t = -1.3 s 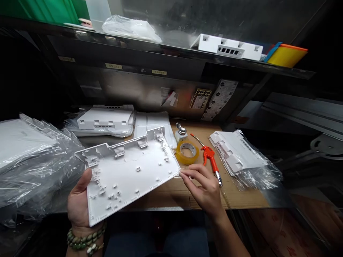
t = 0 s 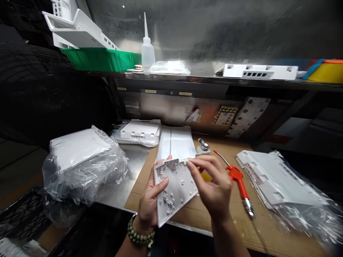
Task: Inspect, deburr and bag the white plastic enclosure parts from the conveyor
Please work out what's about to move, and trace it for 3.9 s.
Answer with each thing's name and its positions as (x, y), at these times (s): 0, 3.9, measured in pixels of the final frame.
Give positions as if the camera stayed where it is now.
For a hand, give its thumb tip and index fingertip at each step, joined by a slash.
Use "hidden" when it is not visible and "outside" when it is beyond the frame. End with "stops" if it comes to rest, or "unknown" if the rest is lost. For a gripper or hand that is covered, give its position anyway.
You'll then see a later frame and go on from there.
small white wipe: (186, 162) (214, 167)
right hand: (192, 164)/(189, 162) (227, 202)/(216, 187)

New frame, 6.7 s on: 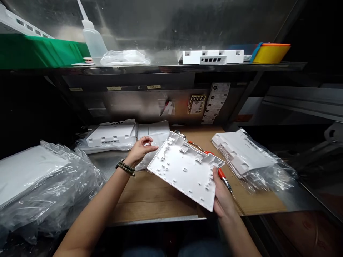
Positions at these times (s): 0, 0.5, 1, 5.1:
white plastic enclosure cover: (186, 170) (171, 173) (166, 177) (245, 153)
clear plastic bag: (153, 139) (155, 141) (156, 143) (254, 159)
right hand: (211, 167)/(202, 164) (194, 164)/(186, 164) (189, 165)/(183, 166) (189, 188)/(185, 175)

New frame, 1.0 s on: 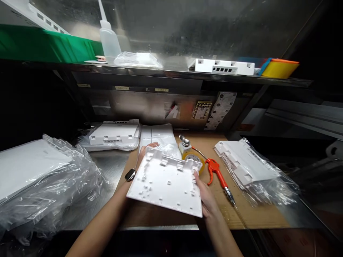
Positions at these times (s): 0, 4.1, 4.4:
white plastic enclosure cover: (168, 182) (251, 165) (251, 165)
white plastic enclosure cover: hidden (148, 197) (160, 195)
clear plastic bag: (161, 146) (261, 171) (261, 171)
left hand: (161, 152)/(160, 145) (122, 217)/(117, 175) (137, 213)/(127, 176)
right hand: (194, 172)/(186, 172) (195, 196)/(192, 183) (198, 195)/(195, 184)

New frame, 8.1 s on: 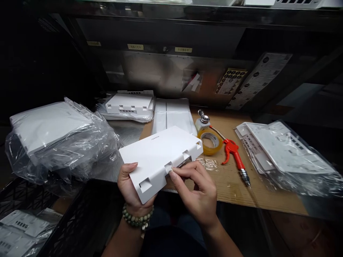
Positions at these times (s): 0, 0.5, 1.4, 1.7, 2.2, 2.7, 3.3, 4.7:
white plastic enclosure cover: (160, 159) (160, 157) (153, 156) (153, 156) (154, 156) (170, 158) (175, 160) (164, 152)
small white wipe: (170, 171) (159, 188) (168, 178) (167, 180) (170, 175) (179, 179) (180, 178) (201, 161)
left hand: (138, 160)/(136, 142) (139, 162)/(138, 141) (137, 174)/(128, 149) (138, 173)/(130, 148) (140, 172)/(129, 145) (137, 158)/(143, 141) (138, 151)/(154, 144) (117, 148)/(142, 134)
right hand: (174, 173)/(171, 170) (167, 190)/(162, 185) (173, 185)/(168, 178) (172, 185)/(167, 178) (174, 183)/(168, 177) (184, 184)/(181, 179) (184, 184)/(182, 176) (198, 168)/(201, 158)

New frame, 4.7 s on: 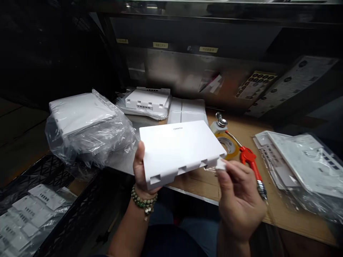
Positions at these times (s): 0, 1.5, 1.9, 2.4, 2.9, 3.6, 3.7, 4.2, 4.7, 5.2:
white plastic enclosure cover: (181, 151) (205, 163) (209, 162) (207, 161) (191, 150) (177, 144) (170, 145) (179, 154) (178, 171) (190, 172)
small white wipe: (220, 165) (260, 157) (259, 159) (257, 172) (175, 179) (225, 160) (233, 159) (240, 155) (237, 142) (200, 142)
left hand: (138, 141)/(161, 130) (186, 175)/(187, 158) (185, 169)/(192, 164) (175, 143)/(187, 142) (183, 140)/(182, 128) (150, 137)/(163, 129) (141, 138)/(152, 127) (144, 144)/(160, 139) (152, 159)/(158, 143) (191, 164)/(178, 138)
right hand: (218, 172)/(223, 162) (266, 158)/(254, 157) (265, 159)/(253, 161) (262, 169)/(251, 165) (184, 182)/(180, 178) (227, 163)/(227, 160) (238, 163)/(237, 159) (244, 158)/(241, 154) (246, 146)/(244, 142) (212, 150)/(211, 142)

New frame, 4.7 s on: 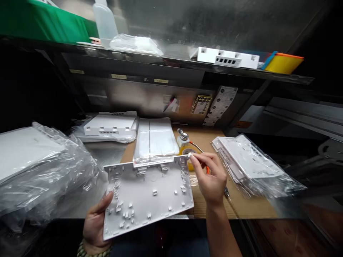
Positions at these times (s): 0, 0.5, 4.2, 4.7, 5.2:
white plastic enclosure cover: (148, 196) (153, 194) hidden hidden (186, 195)
red air blow gun: (208, 170) (208, 170) outside (216, 165) (218, 166)
small white wipe: (190, 155) (147, 167) hidden hidden hidden
left hand: (115, 191)/(124, 170) (151, 187)/(141, 162) unknown
right hand: (196, 157)/(194, 154) (159, 170)/(152, 166) outside (215, 159)/(220, 157) (220, 190)/(205, 186)

